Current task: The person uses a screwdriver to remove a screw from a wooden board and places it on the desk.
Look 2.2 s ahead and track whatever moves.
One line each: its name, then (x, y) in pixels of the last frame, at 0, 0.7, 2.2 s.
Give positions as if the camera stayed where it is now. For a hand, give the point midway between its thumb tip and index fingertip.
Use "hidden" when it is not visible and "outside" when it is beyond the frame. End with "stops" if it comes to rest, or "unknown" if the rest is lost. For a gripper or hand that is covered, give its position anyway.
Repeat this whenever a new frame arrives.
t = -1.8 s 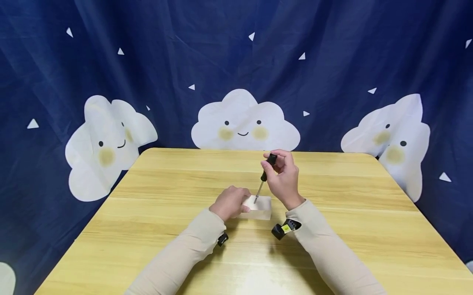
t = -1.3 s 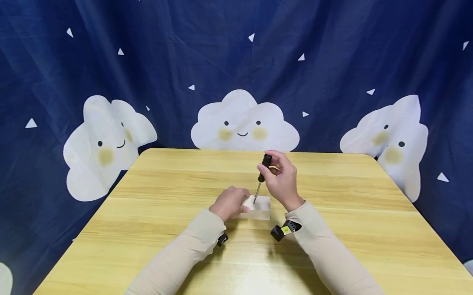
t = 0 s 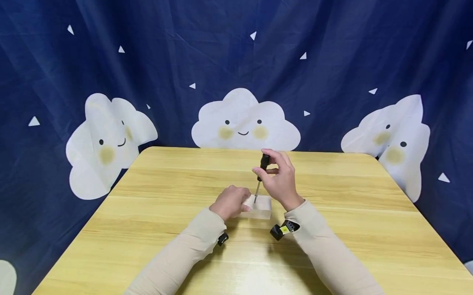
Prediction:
black-handled screwdriver: (261, 174) (263, 172) (283, 174)
left hand: (250, 204) (250, 204) (259, 200)
right hand: (259, 159) (264, 155) (286, 160)

